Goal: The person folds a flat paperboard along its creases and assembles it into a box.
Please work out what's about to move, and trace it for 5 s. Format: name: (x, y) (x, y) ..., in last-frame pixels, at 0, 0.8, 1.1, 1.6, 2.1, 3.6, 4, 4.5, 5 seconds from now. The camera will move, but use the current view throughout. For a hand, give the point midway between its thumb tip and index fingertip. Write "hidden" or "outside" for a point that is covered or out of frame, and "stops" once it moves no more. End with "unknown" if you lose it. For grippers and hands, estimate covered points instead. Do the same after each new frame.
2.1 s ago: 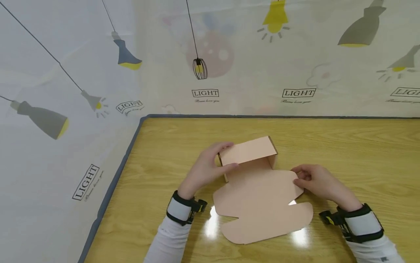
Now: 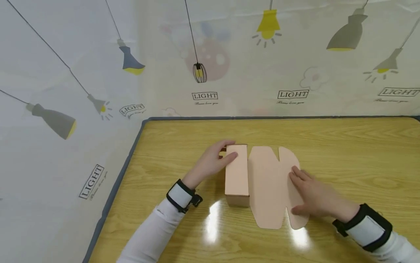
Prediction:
pink paperboard box: (260, 184) (261, 177) (260, 174) (259, 173) (260, 175) (260, 170) (260, 165) (258, 160) (258, 160)
left hand: (235, 147) (235, 152) (236, 163) (233, 162) (222, 157) (221, 157) (221, 147) stops
right hand: (286, 190) (296, 186) (299, 167) (292, 154) (287, 166) (292, 152) (296, 147) stops

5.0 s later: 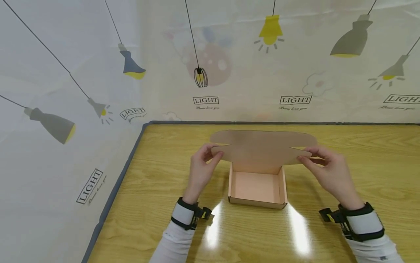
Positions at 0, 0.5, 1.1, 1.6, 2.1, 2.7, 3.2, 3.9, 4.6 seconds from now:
left hand: (222, 150) (223, 151) (224, 151) (224, 151) (229, 152) (232, 149) stops
right hand: (296, 155) (296, 155) (297, 153) (294, 155) (297, 153) (296, 153) (296, 154) (293, 156) (286, 155)

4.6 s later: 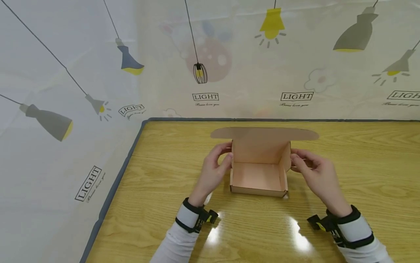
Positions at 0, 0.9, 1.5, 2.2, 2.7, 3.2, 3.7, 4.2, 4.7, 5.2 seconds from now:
pink paperboard box: (261, 161) (261, 163) (261, 166) (259, 169) (261, 171) (262, 171) (260, 169) (259, 171) (261, 175) (261, 180)
left hand: (233, 148) (233, 151) (233, 153) (230, 151) (225, 146) (229, 152) (233, 160) (237, 166) (240, 176) (241, 179)
right hand: (287, 153) (286, 154) (288, 156) (287, 157) (300, 147) (298, 156) (292, 160) (286, 168) (280, 177) (277, 182)

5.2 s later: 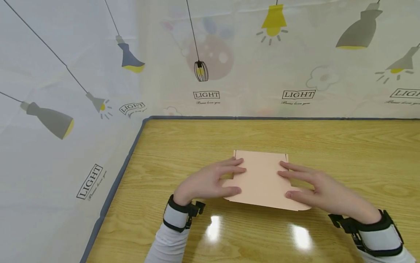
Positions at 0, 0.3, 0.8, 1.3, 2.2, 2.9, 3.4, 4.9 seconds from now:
pink paperboard box: (262, 178) (261, 181) (261, 181) (261, 180) (261, 174) (262, 169) (266, 171) (268, 180)
right hand: (278, 181) (276, 183) (275, 184) (274, 185) (272, 178) (271, 173) (274, 173) (277, 185)

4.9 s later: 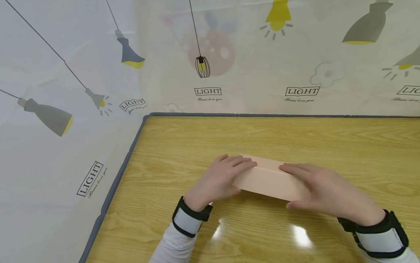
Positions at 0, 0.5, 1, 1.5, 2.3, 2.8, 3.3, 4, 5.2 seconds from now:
pink paperboard box: (270, 178) (267, 178) (267, 176) (266, 175) (266, 173) (265, 173) (262, 173) (263, 173) (266, 173)
left hand: (246, 173) (242, 172) (243, 169) (242, 165) (232, 154) (233, 154) (234, 157) (235, 159) (238, 160)
right hand: (279, 184) (281, 179) (284, 175) (287, 172) (304, 160) (304, 164) (301, 165) (298, 172) (294, 167)

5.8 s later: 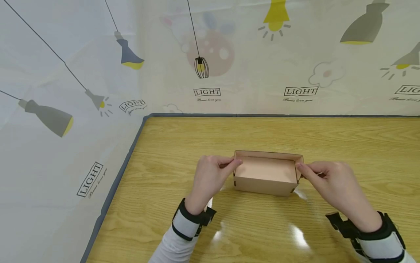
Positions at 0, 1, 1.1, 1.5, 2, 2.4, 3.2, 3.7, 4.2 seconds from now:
left hand: (240, 160) (246, 157) (247, 157) (248, 163) (249, 164) (249, 165) (249, 166) (248, 167) (241, 153)
right hand: (295, 171) (285, 162) (285, 162) (281, 167) (282, 167) (280, 167) (281, 170) (281, 171) (281, 163)

